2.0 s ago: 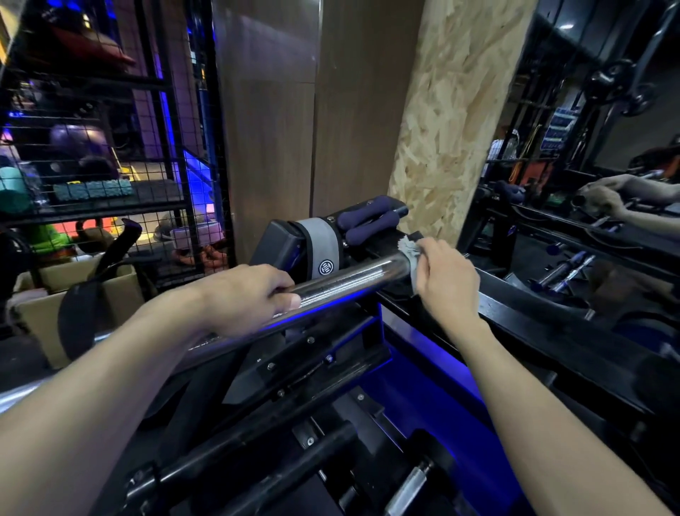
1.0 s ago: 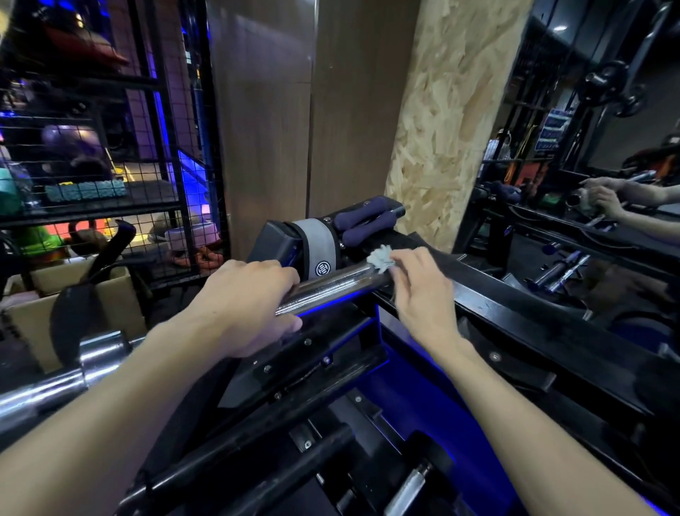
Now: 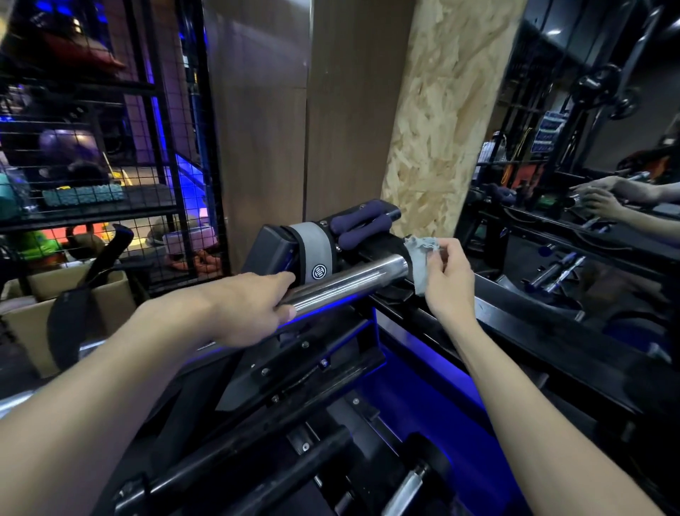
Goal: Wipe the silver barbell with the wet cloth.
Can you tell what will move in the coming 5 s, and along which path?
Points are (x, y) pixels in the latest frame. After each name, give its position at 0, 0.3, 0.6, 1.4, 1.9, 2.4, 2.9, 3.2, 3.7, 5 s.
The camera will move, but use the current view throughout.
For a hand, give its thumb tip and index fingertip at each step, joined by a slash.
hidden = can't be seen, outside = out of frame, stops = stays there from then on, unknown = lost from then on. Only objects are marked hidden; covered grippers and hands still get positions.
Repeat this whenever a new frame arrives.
small light blue-grey cloth: (420, 259) (380, 266) (385, 260) (394, 258) (410, 255) (378, 260) (384, 262) (410, 257) (394, 255) outside
left hand: (295, 314)/(284, 299) (305, 322)/(299, 284) (306, 322)/(301, 285) (296, 311)/(291, 301) (297, 311)/(292, 303) (296, 311)/(292, 304) (296, 308)/(282, 315) (297, 305)/(285, 288) (302, 331)/(299, 294) unknown
right hand: (435, 251)/(426, 248) (395, 265)/(386, 260) (398, 256)/(393, 251) (404, 257)/(404, 249) (427, 247)/(422, 245) (384, 256)/(388, 248) (392, 260)/(393, 251) (425, 248)/(419, 246) (406, 246)/(402, 243) outside

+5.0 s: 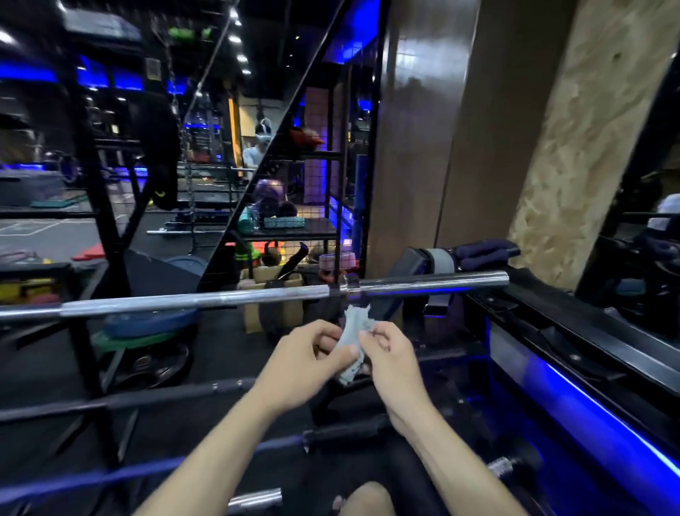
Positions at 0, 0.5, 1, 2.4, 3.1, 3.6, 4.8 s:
small light blue-grey cloth: (354, 338) (295, 384) (282, 365) (281, 284) (300, 283) (275, 285) (314, 282)
left hand: (359, 352)/(349, 344) (288, 380)/(287, 379) (268, 358)/(268, 349) (267, 289)/(276, 308) (257, 301)/(270, 305) stops
right hand: (361, 335)/(358, 333) (300, 377)/(297, 376) (291, 363)/(287, 351) (282, 282)/(287, 289) (302, 277)/(306, 284) (277, 274)/(282, 282) (314, 272)/(324, 274)

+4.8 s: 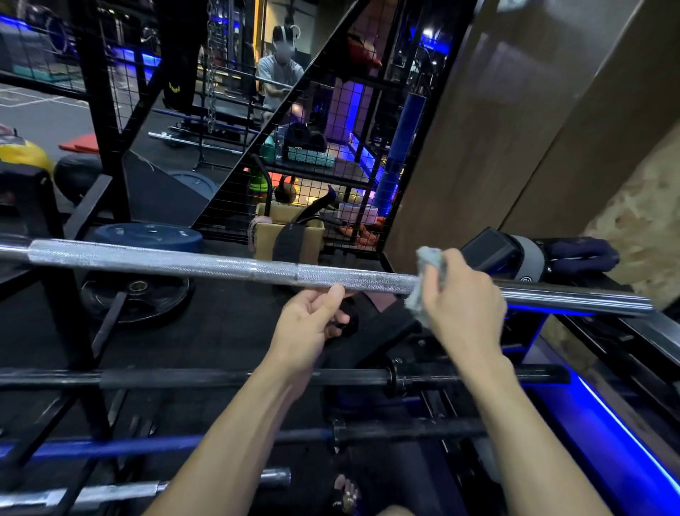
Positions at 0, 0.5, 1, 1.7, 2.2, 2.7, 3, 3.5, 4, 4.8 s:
small light blue-grey cloth: (425, 277) (402, 272) (356, 267) (365, 273) (373, 276) (361, 271) (316, 260) (333, 262) (394, 282) (329, 275)
left hand: (339, 288)/(345, 293) (338, 286)/(347, 294) (323, 310)/(331, 306) (191, 284)/(176, 248) (195, 278)/(166, 230) (191, 277)/(164, 228) (192, 279)/(165, 225) (190, 280)/(163, 228) (191, 279)/(164, 230) (195, 278)/(169, 233)
right hand: (430, 262)/(440, 268) (417, 254)/(424, 258) (365, 252)/(374, 257) (382, 299)/(380, 287) (365, 289)/(371, 252) (363, 260)/(369, 282) (311, 252)/(328, 272) (328, 253)/(359, 275) (403, 294)/(397, 258) (341, 291)/(342, 254)

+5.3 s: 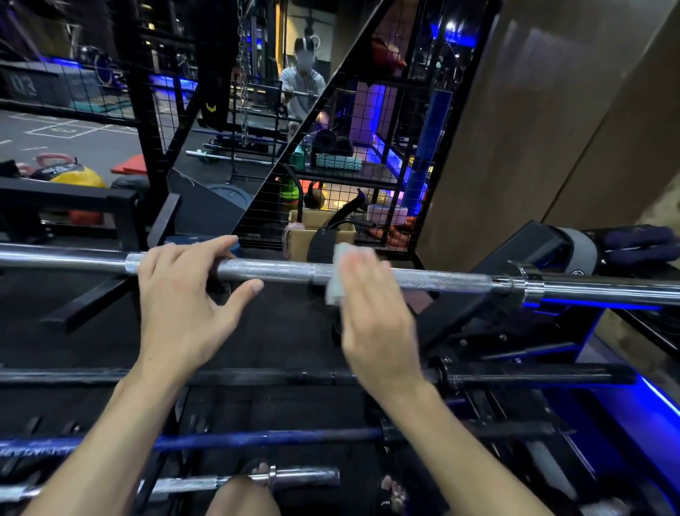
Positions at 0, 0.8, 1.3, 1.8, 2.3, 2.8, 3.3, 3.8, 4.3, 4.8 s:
small light blue-grey cloth: (340, 273) (368, 272) (338, 270) (358, 269) (359, 266) (348, 270) (314, 266) (330, 266) (310, 263) (285, 269)
right hand: (356, 294)/(357, 256) (366, 285)/(364, 258) (369, 289)/(345, 258) (376, 283)/(364, 255) (377, 282)/(367, 257) (376, 290)/(358, 263) (336, 285)/(320, 257) (352, 289)/(335, 257) (350, 297)/(325, 252) (336, 298)/(294, 261)

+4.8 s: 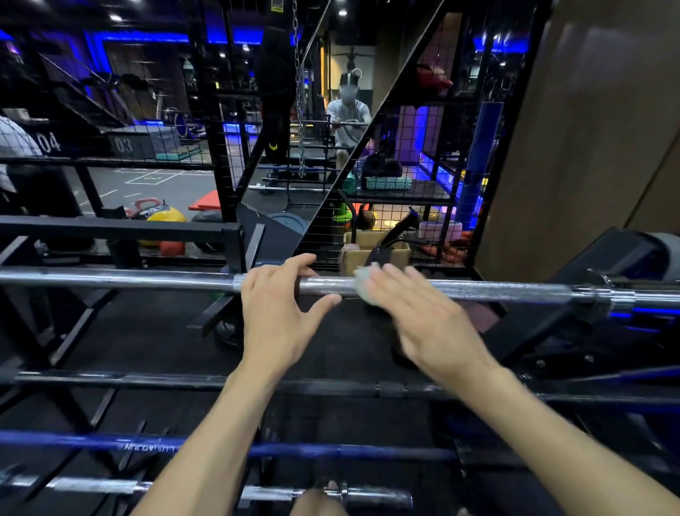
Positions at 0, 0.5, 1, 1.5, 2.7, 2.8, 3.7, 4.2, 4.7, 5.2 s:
small light blue-grey cloth: (364, 284) (386, 270) hidden hidden (389, 279) (459, 273) hidden hidden hidden hidden
left hand: (338, 294)/(312, 256) (339, 296)/(310, 255) (316, 299)/(299, 249) (322, 298)/(298, 240) (333, 298)/(300, 243) (335, 299)/(306, 248) (341, 296)/(318, 260) (339, 296)/(318, 264) (340, 299)/(318, 265) (339, 295)/(315, 258)
right hand: (413, 310)/(373, 277) (421, 300)/(391, 269) (327, 298)/(297, 270) (348, 307)/(314, 282) (407, 293)/(391, 267) (477, 285)/(465, 256) (387, 250)/(411, 278) (383, 260)/(402, 284) (354, 272)/(363, 285) (338, 268)/(359, 268)

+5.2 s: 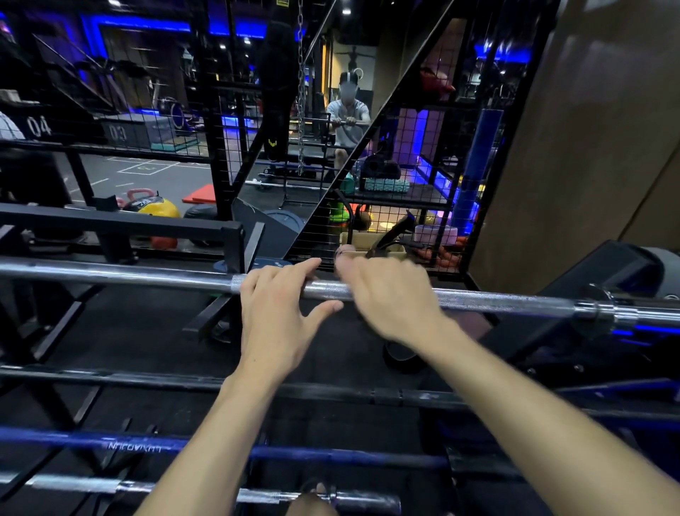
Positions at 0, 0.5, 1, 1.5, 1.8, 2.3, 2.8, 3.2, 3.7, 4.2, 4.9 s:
small light blue-grey cloth: hidden hidden hidden hidden hidden hidden hidden (391, 291) (370, 280) (257, 239) (293, 266)
left hand: (339, 300)/(316, 261) (338, 299)/(301, 240) (322, 302)/(294, 239) (327, 304)/(304, 244) (325, 304)/(307, 246) (325, 306)/(310, 251) (317, 300)/(304, 249) (320, 303)/(312, 253) (371, 284)/(361, 283) (241, 255)/(234, 248) (284, 275)/(286, 277)
right hand: (340, 272)/(360, 272) (334, 252)/(344, 261) (315, 247)/(333, 274) (428, 273)/(438, 291) (411, 276)/(427, 287) (518, 285)/(516, 295) (335, 275)/(363, 262) (410, 269)/(399, 265) (377, 275)/(376, 271) (419, 271)/(436, 304) (422, 270)/(437, 306)

